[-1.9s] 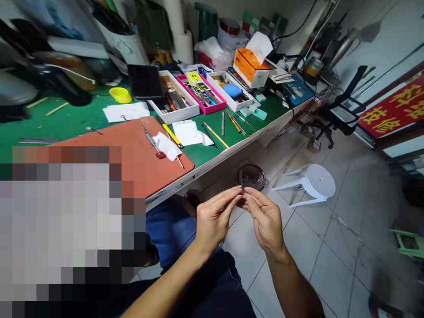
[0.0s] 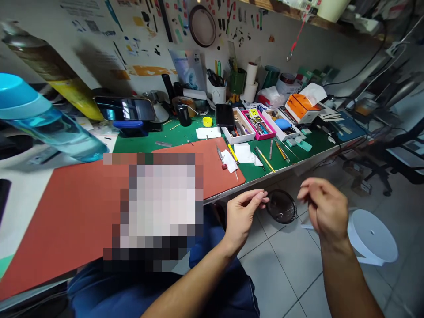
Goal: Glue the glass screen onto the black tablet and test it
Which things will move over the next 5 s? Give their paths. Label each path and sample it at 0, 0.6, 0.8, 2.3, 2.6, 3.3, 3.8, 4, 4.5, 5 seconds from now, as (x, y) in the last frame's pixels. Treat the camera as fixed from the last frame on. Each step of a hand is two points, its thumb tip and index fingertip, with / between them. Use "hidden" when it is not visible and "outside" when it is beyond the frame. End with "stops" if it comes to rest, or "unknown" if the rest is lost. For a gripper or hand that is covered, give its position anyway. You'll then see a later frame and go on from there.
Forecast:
left hand: (263, 192)/(264, 192) (277, 219)/(285, 214) (261, 209)/(279, 208) unknown
right hand: (308, 179)/(302, 182) (304, 232)/(285, 227) (314, 220)/(288, 221) (325, 191)/(318, 184) (313, 192)/(306, 189) (333, 200)/(313, 190) (339, 221)/(315, 201) (340, 225)/(309, 202) (312, 211)/(313, 204) (298, 216)/(309, 207)

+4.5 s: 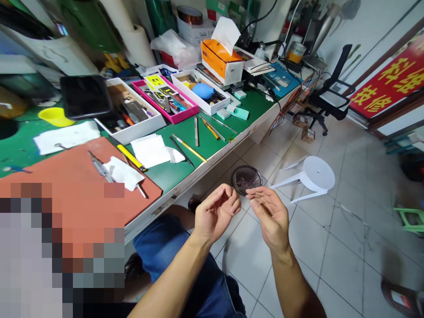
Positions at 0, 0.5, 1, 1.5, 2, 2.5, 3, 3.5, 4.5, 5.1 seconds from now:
left hand: (225, 189)/(229, 197) (228, 189)/(231, 197) (231, 190)/(237, 199) (231, 191)/(238, 198) (246, 201)/(247, 192) (239, 187)/(238, 194) (237, 185)/(237, 197) (239, 187)/(240, 189) (229, 186)/(242, 188) (232, 190)/(243, 188)
right hand: (253, 200)/(255, 189) (242, 210)/(250, 196) (245, 206)/(251, 189) (248, 202)/(254, 187) (257, 199)/(255, 186) (259, 214)/(250, 190) (262, 209)/(259, 187) (246, 204)/(262, 187) (248, 190)/(261, 171) (249, 189)/(260, 170)

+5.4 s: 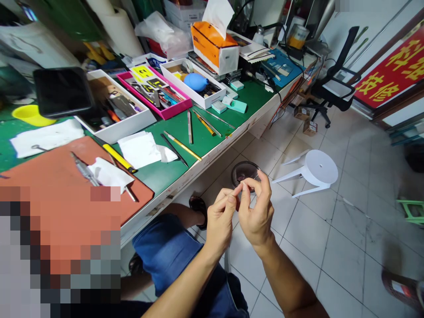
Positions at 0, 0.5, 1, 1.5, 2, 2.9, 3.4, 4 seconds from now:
left hand: (233, 196)/(239, 189) (227, 194)/(240, 186) (223, 189)/(235, 186) (224, 189)/(241, 186) (228, 190)/(243, 186) (231, 207)/(233, 184) (232, 219)/(235, 186) (229, 216)/(235, 186)
right hand: (246, 188)/(258, 169) (249, 188)/(267, 170) (249, 189)/(267, 170) (247, 188)/(267, 169) (244, 192)/(254, 176) (251, 207)/(269, 179) (239, 216)/(255, 189) (248, 200)/(253, 179)

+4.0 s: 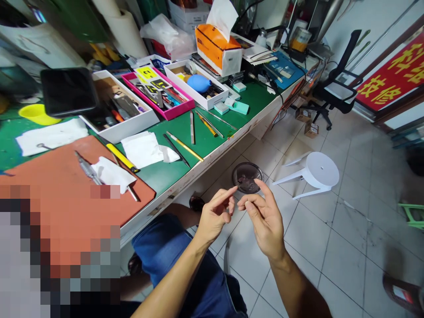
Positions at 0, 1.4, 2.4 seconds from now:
left hand: (230, 218)/(236, 188) (201, 196)/(224, 194) (227, 200)/(231, 205)
right hand: (249, 202)/(255, 180) (252, 167)/(255, 165) (255, 168)/(256, 168)

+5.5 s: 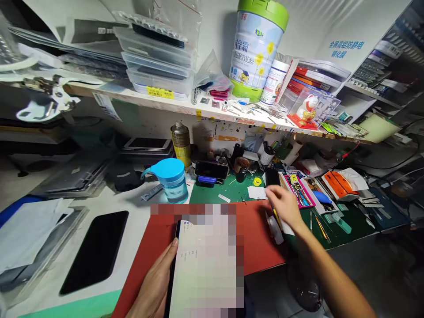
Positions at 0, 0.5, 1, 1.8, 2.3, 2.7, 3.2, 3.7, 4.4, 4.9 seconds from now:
black tablet: (205, 269) (201, 252) (202, 253) (202, 253) (202, 253) (202, 252) (202, 252) (196, 264) outside outside
thin yellow rubber band: hidden hidden hidden hidden hidden hidden hidden hidden (230, 267) (262, 293)
left hand: (180, 242)/(183, 237) (174, 243)/(173, 240) unknown
right hand: (261, 190)/(262, 196) (238, 157)/(240, 157) (241, 155)/(242, 156) (246, 152)/(246, 152) (240, 154)/(241, 154) (238, 158)/(240, 158) (244, 153)/(245, 152) (259, 162)/(259, 159) outside/(226, 271) (309, 279)/(296, 271)

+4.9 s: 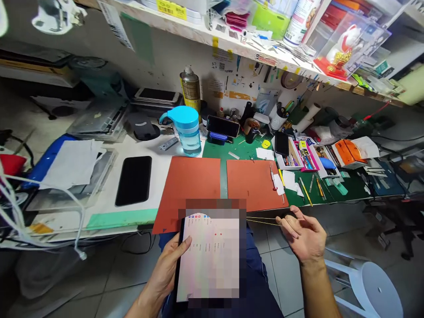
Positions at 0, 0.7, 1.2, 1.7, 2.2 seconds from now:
black tablet: (209, 260) (216, 250) (249, 255) (272, 268) (287, 272)
thin yellow rubber band: (262, 221) (254, 213) (257, 215) (267, 217) (278, 220)
left hand: (194, 238)/(199, 229) (204, 229)/(209, 222) (244, 230)/(252, 215) (264, 243)/(272, 218) (276, 249)/(285, 225)
right hand: (301, 214)/(292, 209) (284, 213)/(289, 193) (252, 224)/(242, 192) (262, 230)/(252, 190) (269, 235)/(253, 190)

